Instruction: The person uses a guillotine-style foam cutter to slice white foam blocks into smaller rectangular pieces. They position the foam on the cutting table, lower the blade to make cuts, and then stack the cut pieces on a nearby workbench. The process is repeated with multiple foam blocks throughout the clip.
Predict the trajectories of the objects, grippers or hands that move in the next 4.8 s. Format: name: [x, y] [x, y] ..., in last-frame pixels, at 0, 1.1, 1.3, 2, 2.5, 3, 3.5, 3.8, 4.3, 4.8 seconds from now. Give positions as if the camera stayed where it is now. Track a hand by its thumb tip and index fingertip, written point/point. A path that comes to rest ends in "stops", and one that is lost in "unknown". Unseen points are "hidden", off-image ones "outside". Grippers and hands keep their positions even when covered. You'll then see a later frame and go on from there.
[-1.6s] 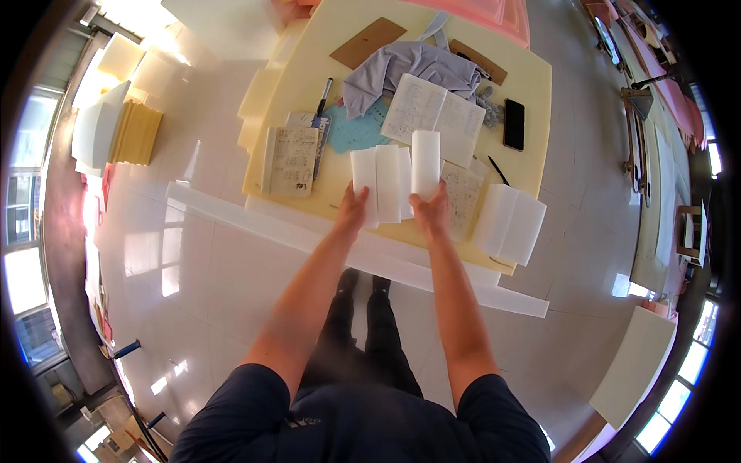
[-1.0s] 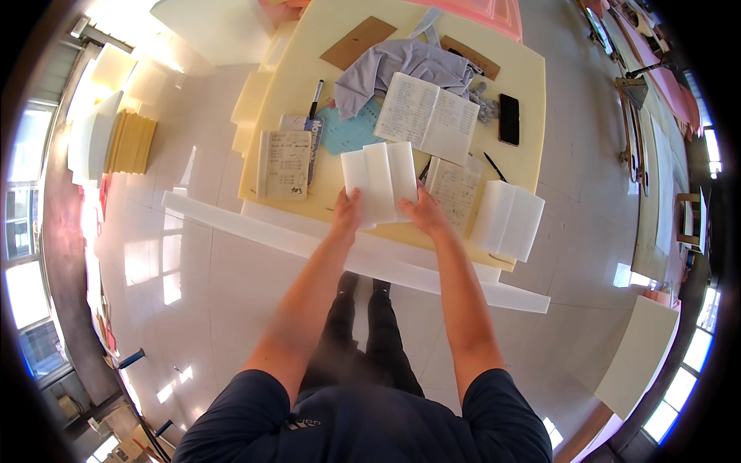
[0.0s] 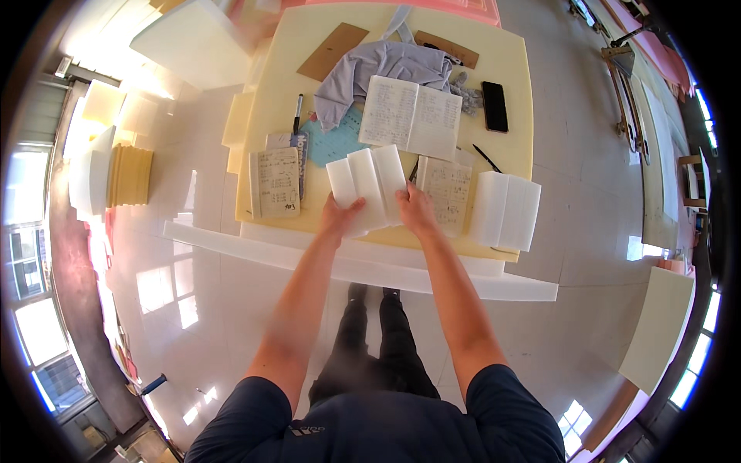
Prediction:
bunch of small white foam blocks: [368, 189] [517, 211] [517, 212] [519, 210] [519, 211] [531, 216] hidden hidden hidden hidden
left hand: [364, 200]/[348, 191] [507, 213]/[485, 194] [505, 209]/[487, 189] [501, 205]/[482, 184] [501, 202]/[482, 191] [339, 263]/[337, 239] [286, 418]/[285, 411] [291, 450]/[292, 444] [263, 457]/[267, 454] [307, 442]/[316, 442]
right hand: [398, 192]/[403, 182] [536, 225]/[536, 215] [543, 223]/[536, 213] [544, 222]/[544, 210] [551, 223]/[545, 216] [570, 264]/[568, 252] [261, 375]/[259, 371] [252, 442]/[252, 440] [208, 450]/[209, 449] [191, 460]/[192, 459]

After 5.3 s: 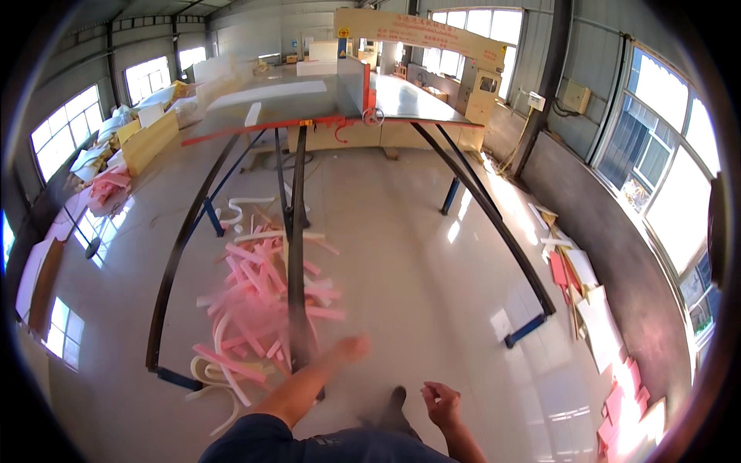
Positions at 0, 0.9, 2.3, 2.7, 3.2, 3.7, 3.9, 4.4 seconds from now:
long narrow white foam strip: [254, 113] [254, 113] [254, 113] [254, 113] [249, 114] [265, 106] [278, 102] [301, 101]
left hand: [360, 355]/[357, 350] [323, 255]/[325, 254] [299, 149]/[293, 152] [257, 135]/[246, 139] [246, 133]/[235, 139] [269, 118]/[265, 123] [287, 114]/[284, 118] [313, 112]/[310, 116]
right hand: [430, 391]/[430, 387] [401, 196]/[401, 197] [338, 117]/[337, 118] [325, 114]/[326, 116] [324, 116]/[325, 117] [311, 113]/[311, 114] stops

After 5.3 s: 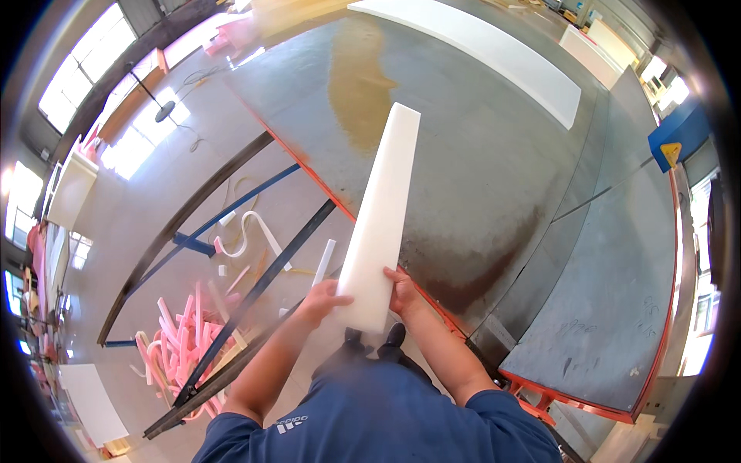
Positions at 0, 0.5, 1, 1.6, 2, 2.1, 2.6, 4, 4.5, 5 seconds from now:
long narrow white foam strip: [381, 218] [369, 213] [345, 222] [269, 270] [295, 301] [301, 313] [345, 323] outside outside outside
left hand: [351, 299]/[350, 289] [341, 300]/[336, 282] [304, 285]/[309, 276] [234, 323]/[238, 296] [246, 351]/[253, 334] [255, 366]/[263, 348] [276, 385]/[286, 370] outside outside outside
right hand: [384, 267]/[374, 260] [398, 278]/[395, 276] [420, 332]/[433, 323] [429, 324]/[443, 314] [426, 321]/[436, 310] [422, 322]/[431, 312] [409, 330]/[424, 315] [366, 350]/[372, 336] [322, 395]/[317, 384] [270, 425]/[269, 420]

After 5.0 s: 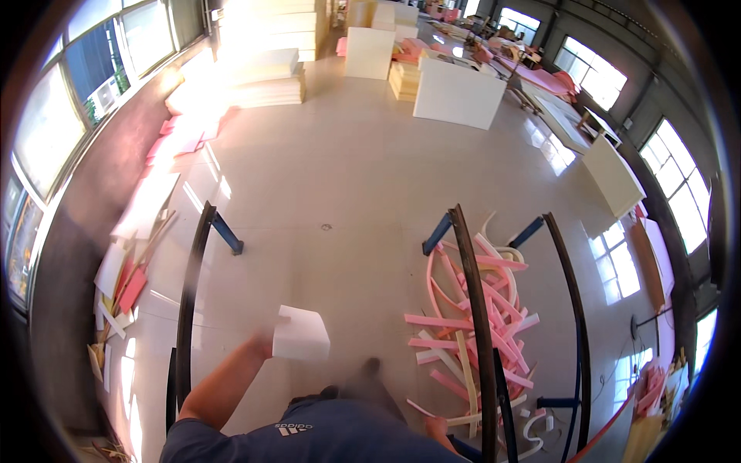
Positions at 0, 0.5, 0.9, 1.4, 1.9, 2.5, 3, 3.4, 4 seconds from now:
long narrow white foam strip: [301, 332] [296, 203] [286, 156] [336, 144] [336, 144] hidden hidden hidden hidden
left hand: [292, 318]/[305, 318] [286, 205]/[295, 208] [271, 190]/[276, 195] [351, 174]/[346, 178] [359, 142]/[356, 142] [511, 141]/[510, 141] [536, 159]/[534, 161] [585, 205]/[583, 205] [594, 220]/[592, 220]
right hand: [426, 420]/[430, 420] [440, 326]/[441, 324] [436, 300]/[440, 301] [437, 248]/[439, 254] [485, 197]/[485, 203] [509, 209]/[506, 214] [543, 224]/[540, 228] [552, 234]/[547, 235] [593, 287]/[593, 287]

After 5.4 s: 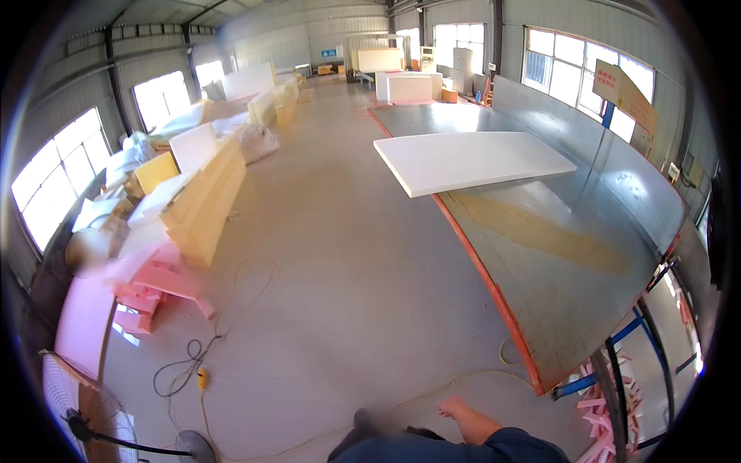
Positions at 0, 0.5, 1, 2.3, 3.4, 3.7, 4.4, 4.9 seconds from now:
large white foam sheet: [475, 159] [475, 159] [459, 158] [471, 258] [582, 262] hidden hidden hidden
left hand: outside [299, 337]/[294, 336] [284, 302]/[279, 305] [349, 254]/[357, 262] [503, 282]/[494, 277] [525, 377]/[537, 364] [566, 407]/[565, 404] unknown
right hand: [435, 406]/[439, 408] [424, 263]/[427, 272] [415, 196]/[417, 208] [385, 372]/[394, 378] [509, 400]/[526, 408] outside outside unknown

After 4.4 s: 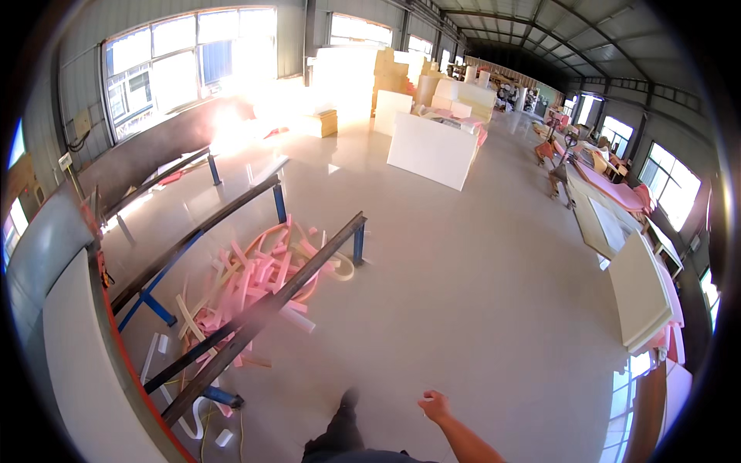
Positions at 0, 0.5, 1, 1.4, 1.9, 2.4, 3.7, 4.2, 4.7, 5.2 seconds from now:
left hand: [245, 438]/[243, 438] [380, 266]/[377, 263] [335, 264]/[328, 267] [365, 196]/[363, 195] [350, 171]/[345, 172] [314, 166]/[309, 166] [218, 92]/[218, 92] [149, 135]/[141, 137] [94, 171]/[86, 173] [70, 185]/[64, 189]
right hand: [418, 405]/[424, 398] [457, 370]/[458, 372] [472, 279]/[473, 280] [448, 232]/[450, 234] [416, 193]/[416, 192] [355, 165]/[354, 166] [229, 181]/[230, 181] [167, 208]/[168, 209] [106, 225]/[108, 227] [94, 253]/[100, 253]

